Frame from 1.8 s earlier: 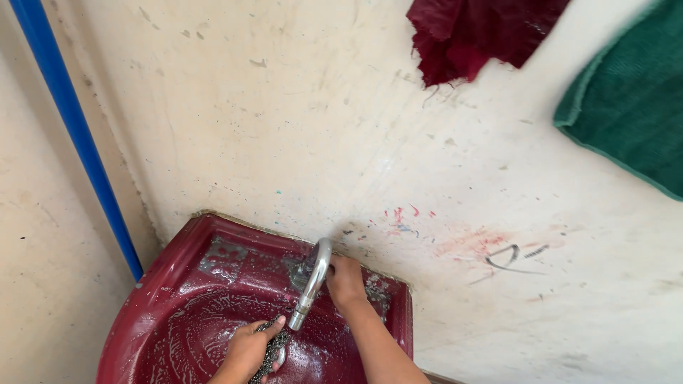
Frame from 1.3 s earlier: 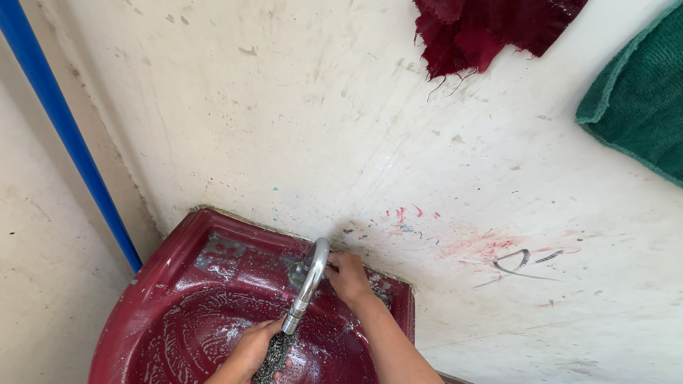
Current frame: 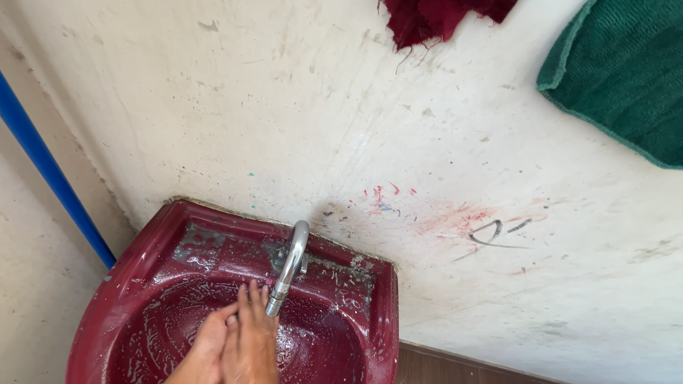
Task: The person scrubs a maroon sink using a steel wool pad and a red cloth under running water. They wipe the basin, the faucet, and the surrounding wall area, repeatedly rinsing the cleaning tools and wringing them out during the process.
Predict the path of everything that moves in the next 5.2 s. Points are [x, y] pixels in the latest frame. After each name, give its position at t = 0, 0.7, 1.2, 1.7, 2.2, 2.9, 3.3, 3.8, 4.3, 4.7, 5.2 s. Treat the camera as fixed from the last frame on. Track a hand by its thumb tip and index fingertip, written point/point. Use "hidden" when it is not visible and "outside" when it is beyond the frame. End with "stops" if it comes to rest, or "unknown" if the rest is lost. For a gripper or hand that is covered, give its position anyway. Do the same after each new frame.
steel wool pad: hidden hidden hidden hidden [260, 329] [257, 339] [247, 316] [252, 322] [236, 315] [257, 313] [257, 342]
left hand: [237, 309]/[259, 311] [255, 312]/[273, 315] [261, 302]/[278, 302] [257, 307]/[273, 306] [261, 300]/[263, 319] [255, 298]/[262, 305] [236, 306]/[252, 306] [232, 299]/[264, 314] [226, 296]/[255, 310] [252, 318]/[254, 307] [254, 317]/[260, 319]
right hand: [234, 314]/[247, 286] [260, 313]/[254, 301] [275, 297]/[267, 291] [256, 303]/[255, 305] [269, 304]/[267, 296] [260, 287]/[258, 309] [246, 319]/[244, 299] [237, 297]/[265, 308] [221, 312]/[236, 323] [261, 286]/[255, 294] [258, 287]/[253, 299]

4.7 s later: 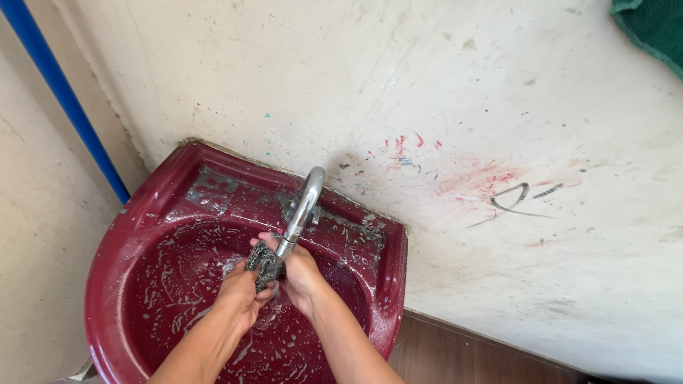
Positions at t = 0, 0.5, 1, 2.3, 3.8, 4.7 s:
steel wool pad: [265, 266] [263, 293] [262, 282] [256, 288] [263, 295] [275, 288]
left hand: [259, 271]/[261, 260] [261, 269]/[267, 272] [259, 259]/[271, 264] [268, 259]/[274, 265] [253, 253]/[278, 270] [274, 261]/[285, 265]
right hand: [270, 239]/[263, 247] [266, 240]/[261, 251] [272, 255]/[266, 248] [271, 272]/[263, 274] [256, 253]/[257, 252] [288, 252]/[275, 255]

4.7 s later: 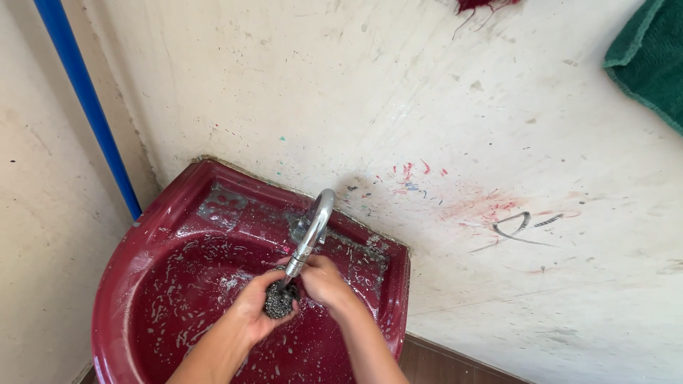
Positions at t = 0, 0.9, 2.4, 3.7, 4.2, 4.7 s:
steel wool pad: [280, 300] [280, 310] [222, 268] [207, 235] outside hidden
left hand: [281, 273]/[291, 278] [284, 279]/[296, 286] [216, 272]/[222, 262] [199, 238]/[183, 211] outside unknown
right hand: [296, 265]/[283, 268] [319, 243]/[316, 233] [217, 253]/[216, 252] [224, 229]/[231, 202] outside unknown

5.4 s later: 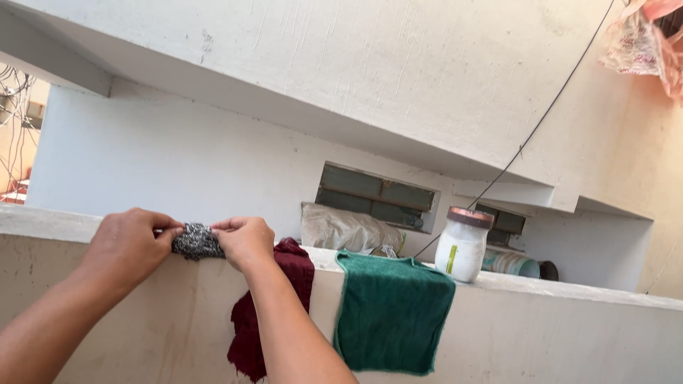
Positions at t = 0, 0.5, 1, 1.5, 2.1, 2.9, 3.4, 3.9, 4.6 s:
steel wool pad: [198, 242] [197, 228] [192, 230] [201, 231] [214, 220] [214, 220] [214, 220] hidden hidden
dark red cloth: [267, 309] [267, 309] [267, 309] [267, 309] [267, 309] hidden hidden hidden outside
left hand: [177, 229]/[177, 226] [170, 212]/[171, 213] [168, 218]/[170, 219] [192, 218]/[184, 220] [241, 290]/[235, 261] outside unknown
right hand: [214, 231]/[214, 229] [211, 218]/[211, 219] [208, 223]/[211, 226] [217, 220]/[219, 219] [290, 252]/[311, 252] unknown

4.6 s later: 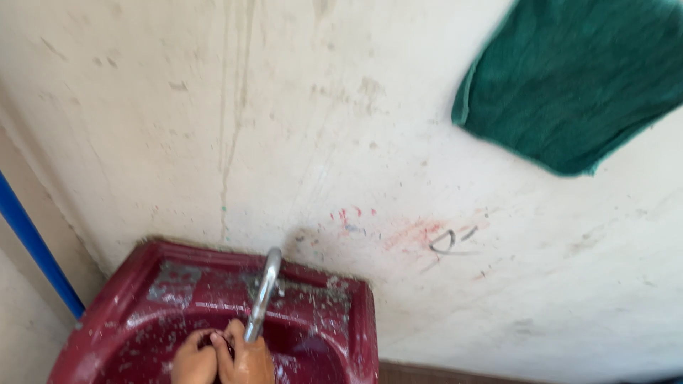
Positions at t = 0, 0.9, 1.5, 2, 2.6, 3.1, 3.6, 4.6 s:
dark red cloth: [211, 347] [209, 360] [208, 363] [200, 363] [217, 381] [236, 346] [212, 335] [221, 346]
left hand: [213, 344]/[217, 333] [208, 330]/[217, 338] [221, 329]/[215, 343] [210, 323]/[218, 337] [218, 348]/[238, 353] [203, 339]/[221, 343] [198, 331]/[226, 335] [217, 342]/[234, 345]
right hand: [217, 336]/[227, 344] [225, 354]/[230, 359] [236, 319]/[235, 336] [210, 323]/[211, 331] [215, 348]/[210, 352] [182, 353]/[210, 331] [189, 335]/[212, 325] [240, 346]/[242, 337]

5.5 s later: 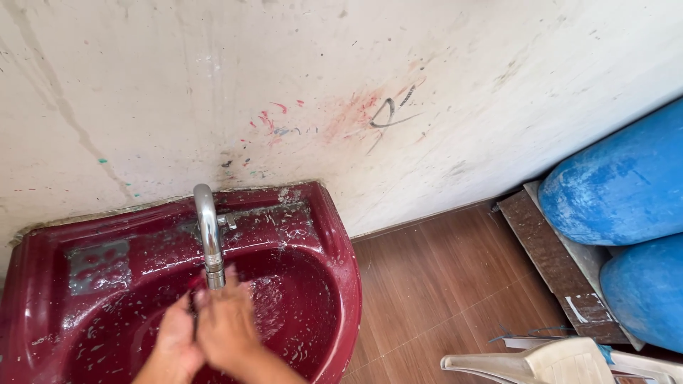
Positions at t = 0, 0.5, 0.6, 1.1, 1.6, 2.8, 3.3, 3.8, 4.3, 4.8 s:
dark red cloth: [196, 293] [213, 307] [213, 300] [218, 312] [220, 298] [242, 314] [192, 275] [187, 280] [195, 270] [238, 319]
left hand: [204, 285]/[229, 277] [212, 291]/[228, 276] [214, 284]/[232, 277] [208, 287]/[234, 285] [163, 274]/[234, 284] [206, 298]/[211, 290] [189, 233]/[182, 229] [200, 239]/[186, 229] stops
right hand: [213, 287]/[225, 255] [231, 232]/[229, 213] [228, 227]/[227, 216] [222, 207]/[231, 200] [228, 277]/[223, 272] [259, 268]/[244, 283] [202, 263]/[220, 240] [178, 241]/[176, 237] [180, 274]/[204, 244] [241, 284]/[247, 289]

